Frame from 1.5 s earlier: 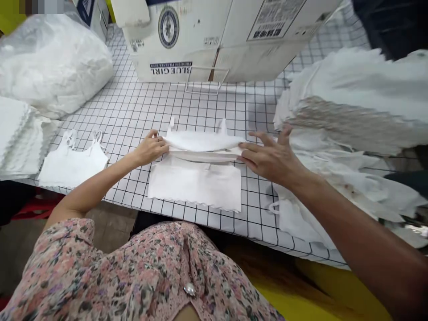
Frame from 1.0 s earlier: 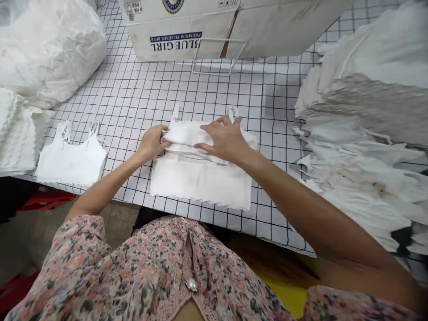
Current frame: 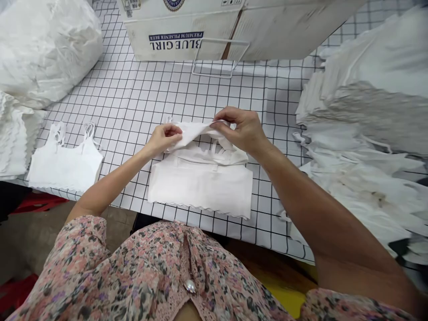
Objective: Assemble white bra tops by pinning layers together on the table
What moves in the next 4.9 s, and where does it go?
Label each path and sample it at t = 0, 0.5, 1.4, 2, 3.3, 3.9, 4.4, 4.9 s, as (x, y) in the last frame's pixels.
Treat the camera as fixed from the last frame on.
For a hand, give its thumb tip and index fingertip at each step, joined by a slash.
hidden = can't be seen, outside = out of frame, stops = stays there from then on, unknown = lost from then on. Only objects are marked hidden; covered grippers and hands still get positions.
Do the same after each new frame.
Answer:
white bra top: (204, 143) (203, 140) (206, 147) (202, 142) outside outside (215, 135) (208, 175)
left hand: (178, 137)/(180, 132) (163, 113)/(168, 115) (172, 146)/(174, 144) (189, 115)/(183, 114) outside outside (166, 137)/(169, 136) (154, 182)/(166, 181)
right hand: (211, 124)/(210, 128) (220, 127)/(221, 130) (235, 158)/(245, 161) (215, 140)/(218, 136) unknown

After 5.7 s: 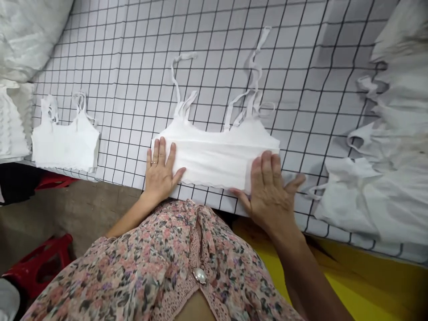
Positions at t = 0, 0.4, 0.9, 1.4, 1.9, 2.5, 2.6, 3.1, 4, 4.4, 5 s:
white bra top: (215, 158) (210, 161) (203, 163) (198, 163) (200, 161) (207, 161) (208, 162) (215, 167) (218, 176) stops
left hand: (184, 170)/(176, 145) (159, 110)/(164, 103) (175, 74)/(169, 91) (166, 52)/(164, 59) (183, 87)/(185, 84) (191, 113)/(185, 112) (191, 114)/(185, 116) (193, 146)/(189, 140) (196, 150)/(193, 152) (196, 151)/(194, 152) (195, 149)/(190, 154)
right hand: (230, 185)/(254, 158) (212, 92)/(213, 100) (176, 85)/(177, 88) (180, 100)/(183, 107) (180, 61)/(169, 88) (187, 111)/(187, 114) (188, 115)/(187, 117) (203, 129)/(205, 134) (197, 144)/(197, 152) (197, 142)/(202, 153) (189, 144)/(193, 152)

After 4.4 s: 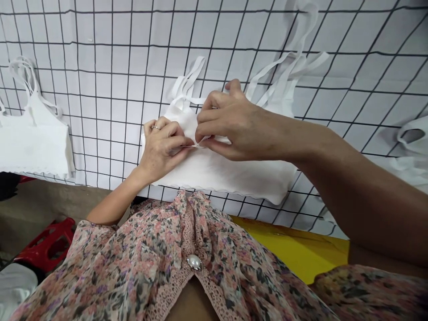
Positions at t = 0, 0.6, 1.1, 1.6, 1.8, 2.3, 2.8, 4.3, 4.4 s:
white bra top: (219, 171) (219, 173) (221, 160) (222, 164) (205, 158) (219, 152) (213, 150) (216, 165) (212, 167)
left hand: (195, 146)/(192, 145) (195, 143)/(187, 147) (181, 144)/(170, 147) (175, 153)/(181, 135) (193, 171)/(191, 138) (156, 155)/(151, 127) (158, 152)/(167, 137) (289, 121)/(283, 131) (292, 127)/(292, 137)
right hand: (198, 137)/(203, 148) (188, 140)/(192, 147) (162, 69)/(176, 75) (188, 65)/(172, 57) (203, 163)/(212, 123) (223, 173)/(260, 138) (228, 169)/(251, 134) (297, 150)/(284, 155) (312, 150)/(298, 152)

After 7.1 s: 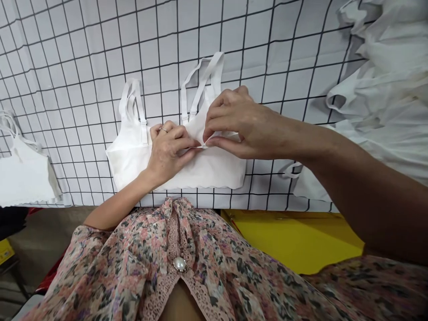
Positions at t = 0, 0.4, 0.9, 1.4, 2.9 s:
white bra top: (184, 167) (184, 168) (185, 166) (179, 161) (169, 143)
left hand: (199, 146)/(198, 149) (202, 148)/(194, 152) (201, 145)/(189, 152) (195, 146)/(189, 148) (145, 170)/(121, 147)
right hand: (201, 142)/(206, 147) (200, 143)/(199, 147) (192, 138)/(197, 136) (197, 65)/(196, 67) (196, 163)/(224, 124)

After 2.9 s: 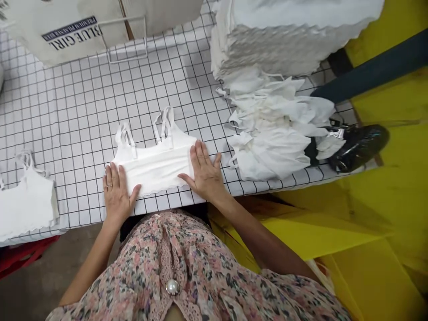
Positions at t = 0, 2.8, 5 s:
white bra top: (157, 167) (145, 187) (145, 187)
white bra top: hidden (198, 72) (106, 24)

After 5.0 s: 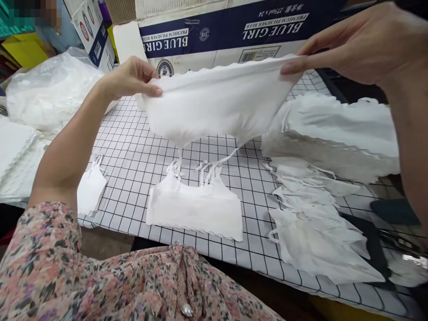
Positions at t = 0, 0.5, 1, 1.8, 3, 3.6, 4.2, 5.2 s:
white bra top: (214, 103) (213, 119) (202, 190) (199, 205) (198, 211) (200, 213) (197, 206) (194, 210)
left hand: (161, 93)/(157, 90) (164, 141)/(163, 138) (150, 191)/(160, 189) (147, 211)/(158, 212) (169, 154)/(171, 152) (178, 157)/(175, 158) (184, 153)/(183, 163) (187, 183)/(182, 185)
right hand: (270, 75)/(288, 64) (258, 130)/(272, 119) (254, 202)/(251, 203) (244, 239)/(239, 235) (179, 142)/(175, 142) (175, 156)/(180, 155) (191, 151)/(192, 158) (180, 183)/(179, 173)

